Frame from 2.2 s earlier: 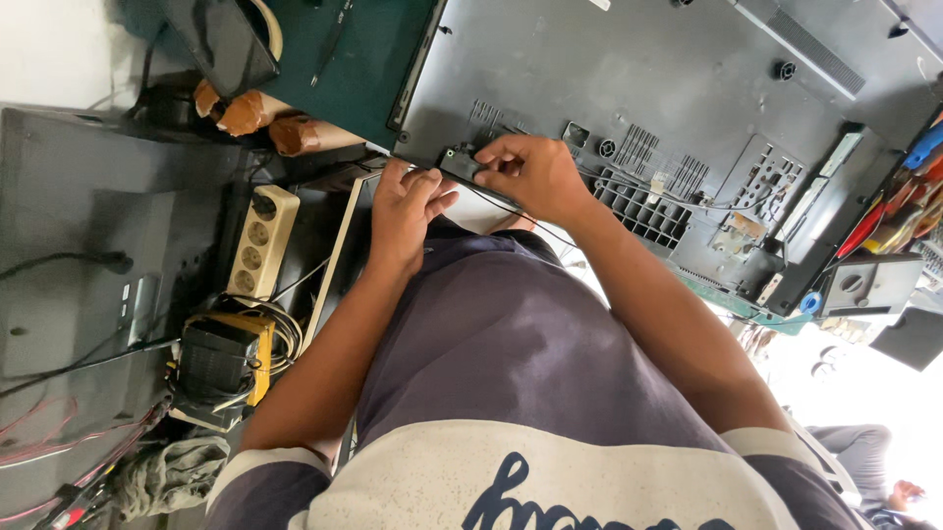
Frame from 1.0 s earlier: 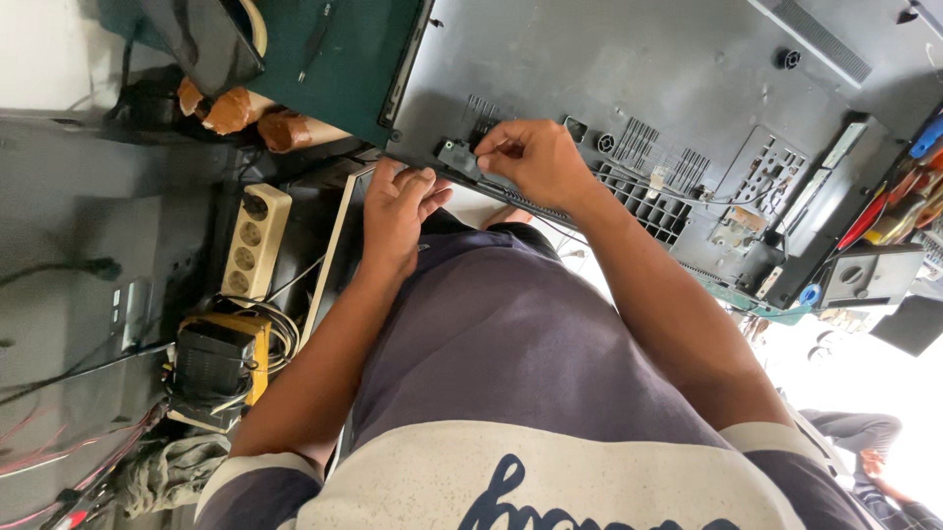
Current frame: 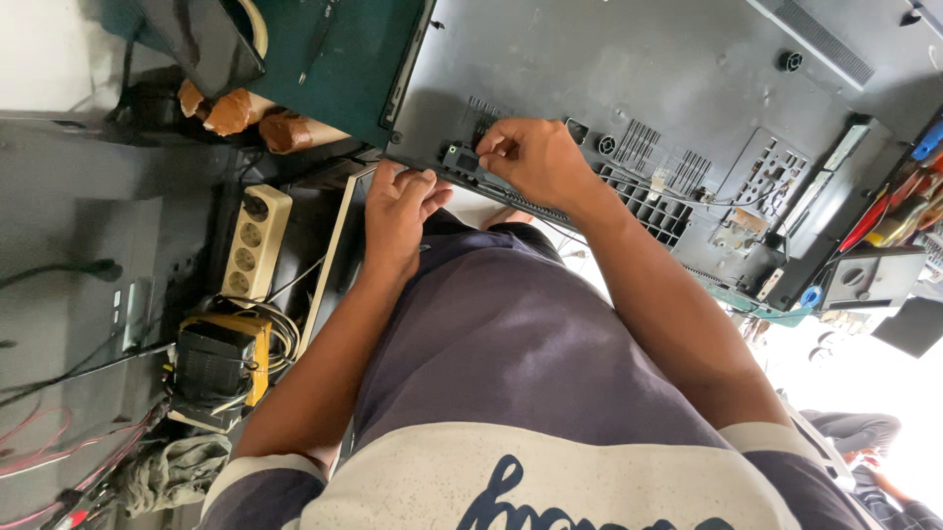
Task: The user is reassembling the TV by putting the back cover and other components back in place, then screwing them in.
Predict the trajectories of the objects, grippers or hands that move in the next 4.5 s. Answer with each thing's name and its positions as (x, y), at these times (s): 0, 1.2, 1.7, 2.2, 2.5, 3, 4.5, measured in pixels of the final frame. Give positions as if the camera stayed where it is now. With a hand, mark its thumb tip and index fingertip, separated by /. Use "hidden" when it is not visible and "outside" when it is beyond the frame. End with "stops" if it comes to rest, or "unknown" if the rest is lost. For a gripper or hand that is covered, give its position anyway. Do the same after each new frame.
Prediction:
left hand: (431, 185)/(419, 168) (458, 172)/(429, 154) (465, 176)/(435, 148) (465, 173)/(436, 145) (461, 177)/(438, 157) (477, 165)/(445, 145) (430, 184)/(403, 185)
right hand: (484, 173)/(484, 163) (481, 170)/(484, 161) (486, 178)/(486, 161) (483, 178)/(486, 161) (480, 181)/(483, 162) (486, 180)/(486, 162) (906, 263)/(902, 265)

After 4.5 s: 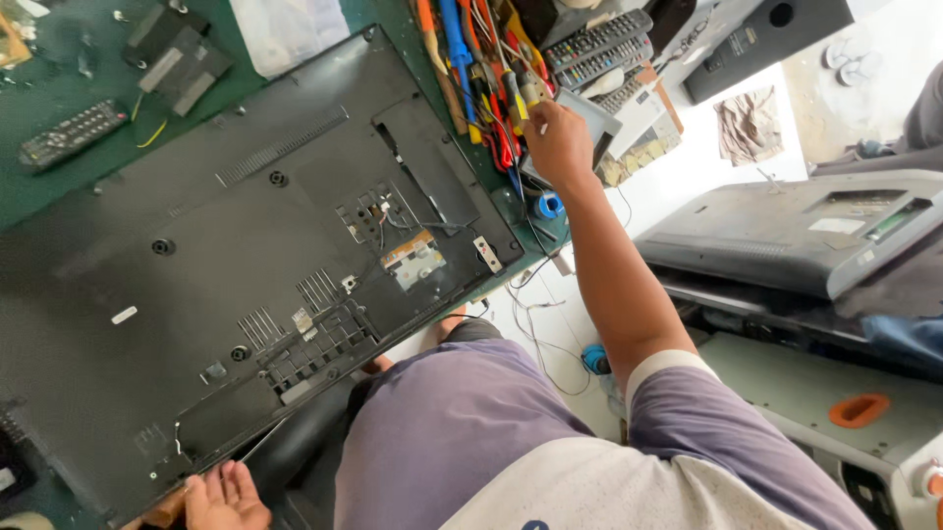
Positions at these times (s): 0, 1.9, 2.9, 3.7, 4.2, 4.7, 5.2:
yellow and black screwdriver: (514, 94) (400, 323) (353, 393) (116, 466) outside outside outside
left hand: (175, 488)/(196, 485) (6, 84)/(0, 82) (177, 500)/(174, 502) (69, 505)/(80, 497) (72, 506)/(36, 516) (169, 479)/(153, 461) (170, 476)/(152, 465)
right hand: (527, 129)/(534, 129) (427, 376)/(428, 358) (425, 389)/(405, 371) (149, 512)/(99, 449) outside outside outside

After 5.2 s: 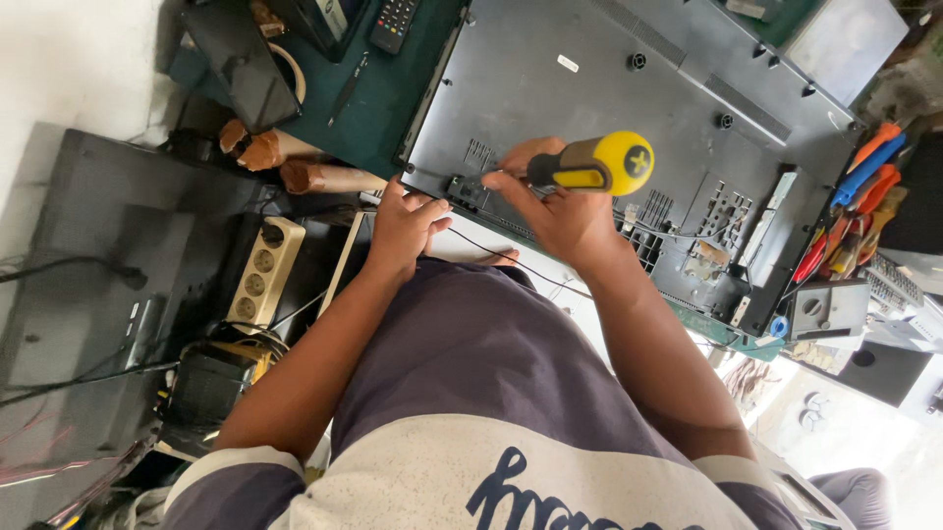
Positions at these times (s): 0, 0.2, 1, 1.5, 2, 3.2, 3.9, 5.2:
yellow and black screwdriver: (557, 169) (549, 169) (549, 165) (551, 168) (710, 273) hidden hidden hidden
left hand: (446, 213)/(422, 183) (447, 209)/(420, 182) (446, 210)/(415, 180) (445, 210)/(413, 180) (453, 206)/(430, 182) (541, 313)/(517, 298) (527, 217)/(533, 206) (493, 176)/(501, 165)
right hand: (489, 182)/(505, 168) (495, 183)/(502, 175) (504, 180)/(514, 160) (509, 186)/(507, 164) (647, 255)/(646, 238) (889, 230)/(908, 221) (778, 262)/(789, 252) (580, 206)/(570, 198)

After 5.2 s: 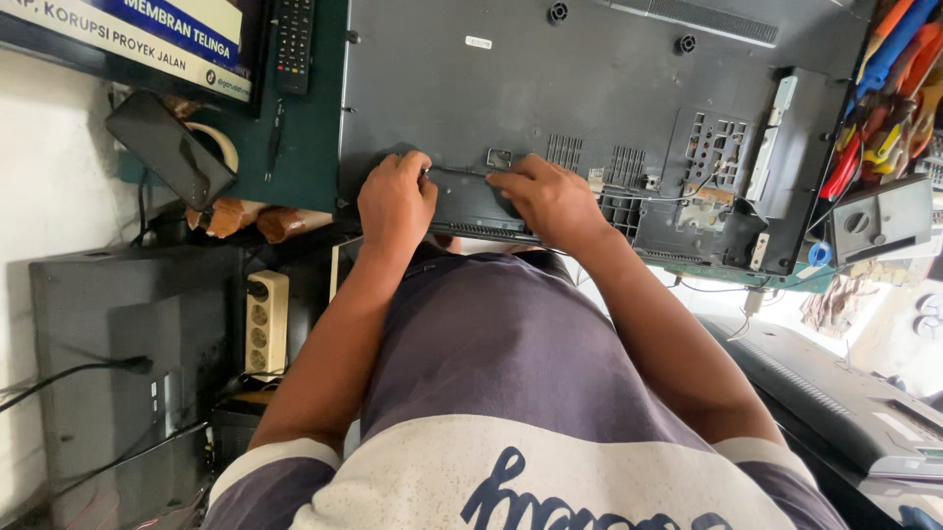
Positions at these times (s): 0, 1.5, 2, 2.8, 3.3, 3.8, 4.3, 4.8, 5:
left hand: (420, 188)/(424, 176) (424, 178)/(338, 112) (422, 180)/(335, 112) (423, 177)/(343, 109) (453, 173)/(389, 102) (462, 181)/(395, 96) (494, 177)/(476, 187) (424, 261)/(413, 285) (420, 241)/(400, 235)
right hand: (510, 197)/(499, 191) (480, 193)/(450, 186) (489, 195)/(462, 191) (543, 202)/(527, 202) (532, 203)/(530, 201) (533, 199)/(523, 198) (532, 203)/(530, 201) (531, 205)/(523, 205) (528, 210)/(517, 207)

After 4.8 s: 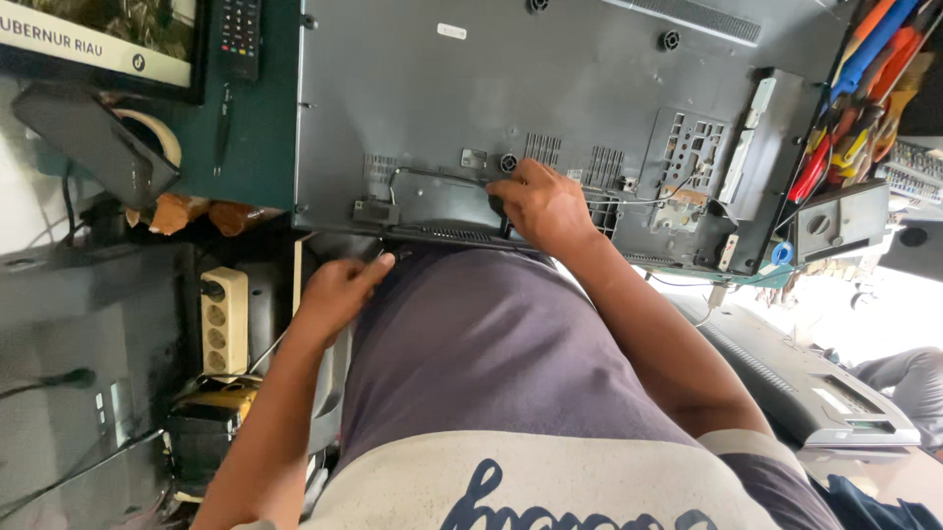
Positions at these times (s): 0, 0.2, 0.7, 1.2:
left hand: (395, 262)/(383, 285) (390, 240)/(368, 230) (403, 227)/(383, 205) (403, 227)/(385, 206)

